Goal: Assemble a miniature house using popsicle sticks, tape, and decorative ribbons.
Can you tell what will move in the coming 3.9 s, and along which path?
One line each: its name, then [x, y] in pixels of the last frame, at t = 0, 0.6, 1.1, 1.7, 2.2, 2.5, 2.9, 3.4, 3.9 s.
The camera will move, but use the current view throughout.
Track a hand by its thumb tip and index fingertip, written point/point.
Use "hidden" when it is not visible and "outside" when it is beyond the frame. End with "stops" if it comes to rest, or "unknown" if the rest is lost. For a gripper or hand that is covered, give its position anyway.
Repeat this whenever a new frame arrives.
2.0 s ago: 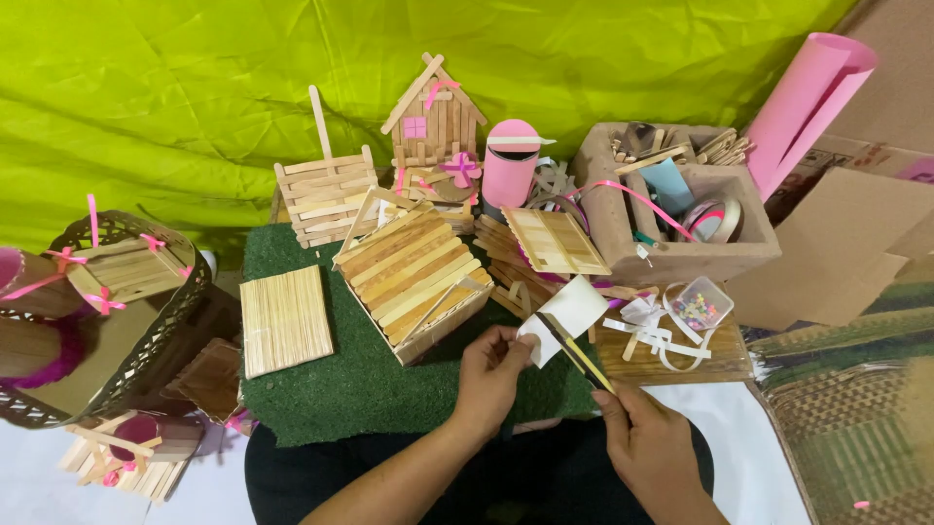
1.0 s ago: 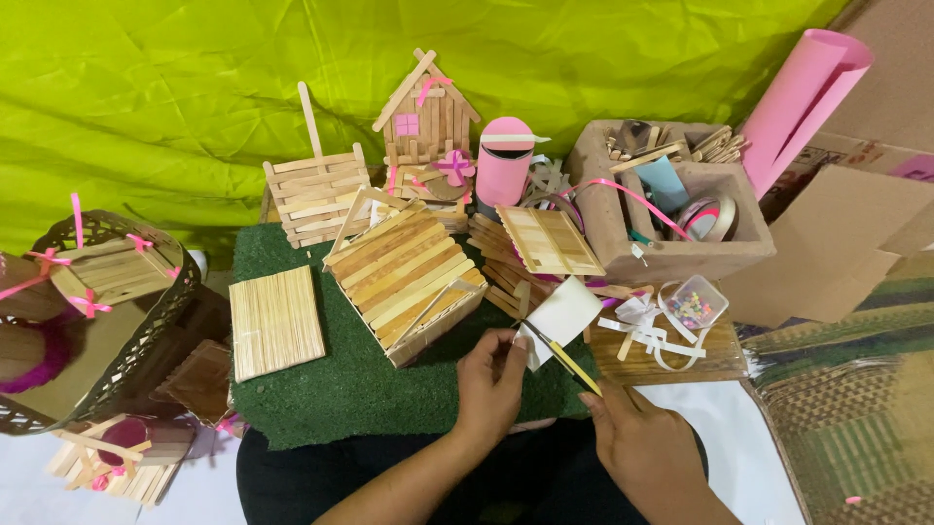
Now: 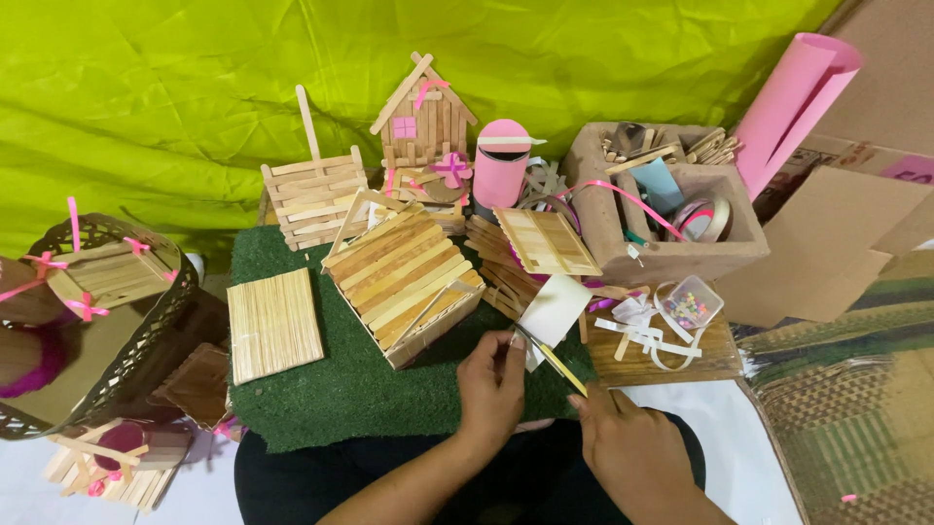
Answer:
left hand: [519, 342]/[525, 348] [517, 340]/[525, 343] [514, 337]/[523, 341] [514, 339]/[522, 340] [517, 338]/[524, 341] [512, 334]/[517, 336] [510, 335]/[514, 336] [509, 331]/[512, 336] [502, 327]/[507, 330]
right hand: [577, 404]/[592, 395] [579, 401]/[597, 398] [576, 393]/[603, 406] [573, 392]/[609, 414] [577, 394]/[606, 412] [580, 397]/[612, 414] [576, 394]/[608, 412] [587, 404]/[618, 418] [593, 406]/[626, 422]

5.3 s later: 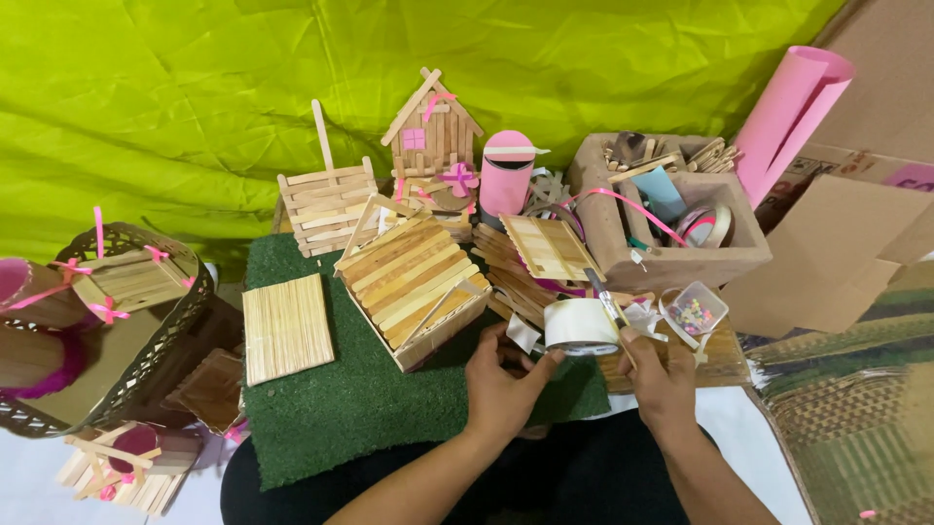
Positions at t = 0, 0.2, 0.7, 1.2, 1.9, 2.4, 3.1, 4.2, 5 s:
yellow-handled scissors: [609, 305] [610, 301] [594, 297] [628, 357] [577, 286] [562, 278] stops
wide white tape roll: [581, 325] [580, 326] [565, 321] [575, 301] [549, 282] [537, 256] stops
small piece of white tape: [522, 332] [522, 332] [522, 333] [526, 333] [514, 338] [495, 346] [486, 360] [504, 409] [501, 405]
left hand: [556, 354]/[515, 326] [555, 353]/[514, 325] [555, 354]/[517, 324] [553, 354]/[517, 321] [518, 357]/[511, 336] [489, 363]/[490, 342] [474, 364]/[487, 354] [481, 402]/[485, 396] [489, 408]/[480, 413]
right hand: [627, 330]/[625, 376] [628, 325]/[622, 368] [624, 323]/[612, 359] [660, 392]/[648, 399] [582, 312]/[596, 297] [590, 320]/[592, 324] [501, 368]/[501, 373] [518, 412]/[531, 423] [504, 422]/[514, 374]

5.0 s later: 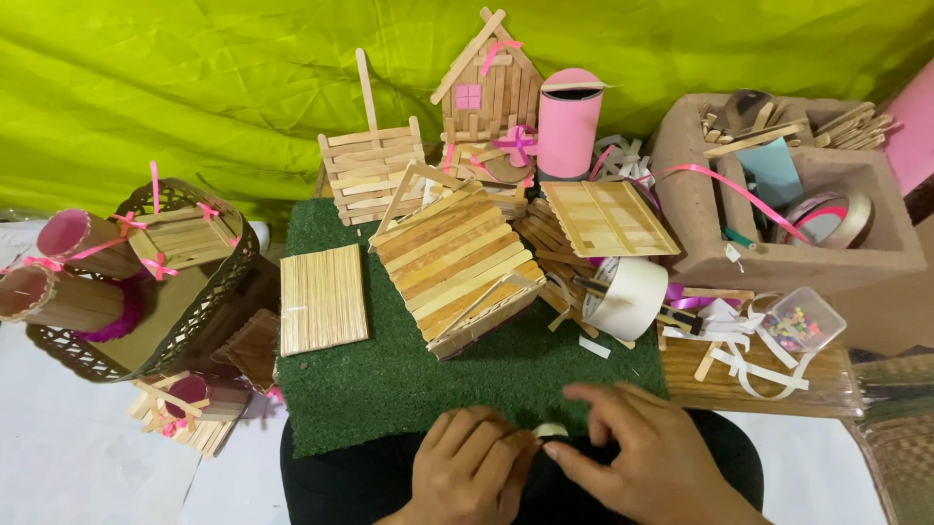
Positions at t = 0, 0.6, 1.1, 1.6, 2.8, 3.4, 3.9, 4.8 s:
small piece of white tape: [550, 432] [528, 399] [530, 420] [610, 283] [581, 179] [553, 190] [564, 189] [534, 328]
popsicle-stick house with magenta ribbon: [457, 264] [457, 264] [457, 264] [457, 264] [454, 283] [452, 281] [451, 281] [451, 291]
left hand: [536, 439]/[525, 442] [517, 415]/[520, 401] [503, 430]/[513, 417] [447, 354]/[420, 328] [413, 282]/[417, 311] [404, 280]/[419, 299] [366, 314]/[364, 289] [527, 409]/[536, 382]
right hand: [551, 447]/[567, 393] [536, 404]/[534, 409] [536, 425]/[540, 425] [548, 333]/[585, 311] [532, 273]/[567, 203] [518, 282]/[545, 216] [532, 270]/[556, 217] [548, 338]/[562, 365]

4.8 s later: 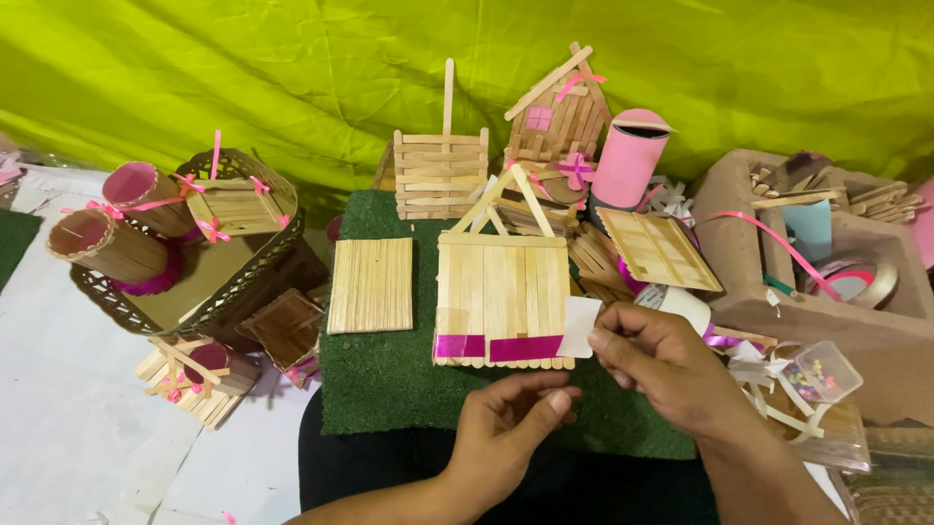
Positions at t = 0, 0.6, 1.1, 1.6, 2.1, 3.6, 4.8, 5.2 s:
small piece of white tape: [578, 327] [569, 333] [563, 342] [558, 342] stops
left hand: [563, 401]/[569, 379] [558, 381]/[571, 372] [560, 382]/[571, 375] [559, 382]/[570, 377] [561, 381]/[571, 379] [555, 362]/[573, 382] stops
right hand: [592, 337]/[601, 364] [582, 343]/[593, 364] [575, 351]/[581, 369] [570, 352]/[573, 369] [569, 351]/[576, 369] [566, 351]/[573, 350] [565, 343]/[573, 338] [565, 334]/[569, 330]

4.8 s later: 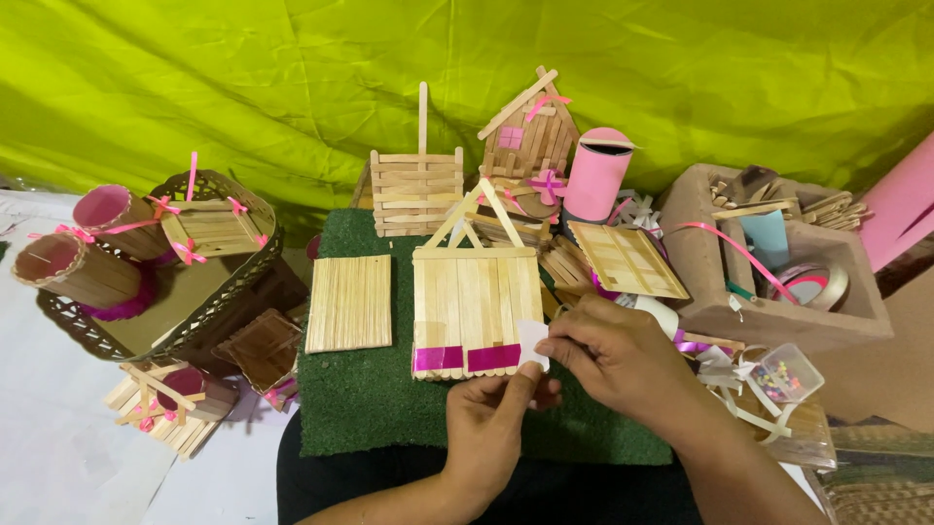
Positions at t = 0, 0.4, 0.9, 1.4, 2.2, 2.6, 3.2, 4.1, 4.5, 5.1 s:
left hand: [535, 366]/[554, 382] [537, 365]/[554, 388] [538, 368]/[556, 389] [539, 368]/[556, 378] [541, 370]/[555, 381] [541, 372]/[554, 378] [543, 368]/[555, 379] [540, 357]/[558, 376] [525, 400]/[526, 377] [446, 379]/[425, 380]
right hand: [543, 347]/[550, 342] [542, 338]/[546, 334] [539, 334]/[548, 335] [540, 324]/[546, 332] [539, 324]/[548, 336] [528, 331]/[554, 340] [529, 315]/[562, 343] [529, 299]/[556, 332] [583, 289]/[558, 297] [528, 366]/[540, 355]

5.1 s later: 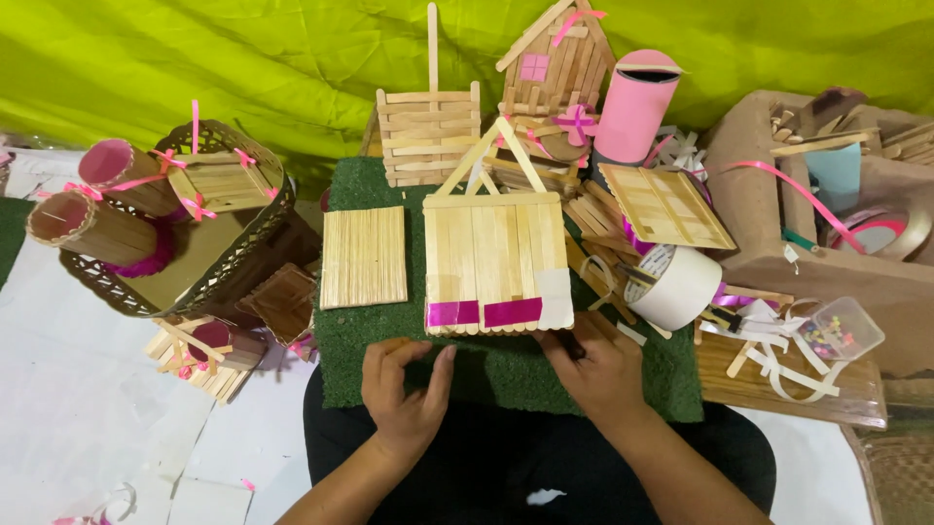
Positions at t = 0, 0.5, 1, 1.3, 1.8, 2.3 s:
left hand: [449, 348]/[426, 348] [507, 334]/[508, 317] [516, 311]/[517, 302] [515, 307]/[523, 311] [515, 312]/[524, 318] [486, 363]/[476, 362]
right hand: [538, 333]/[552, 322] [554, 304]/[558, 290] [555, 295]/[559, 300] [550, 295]/[553, 295] [550, 297]/[553, 296] [550, 308]/[550, 304]

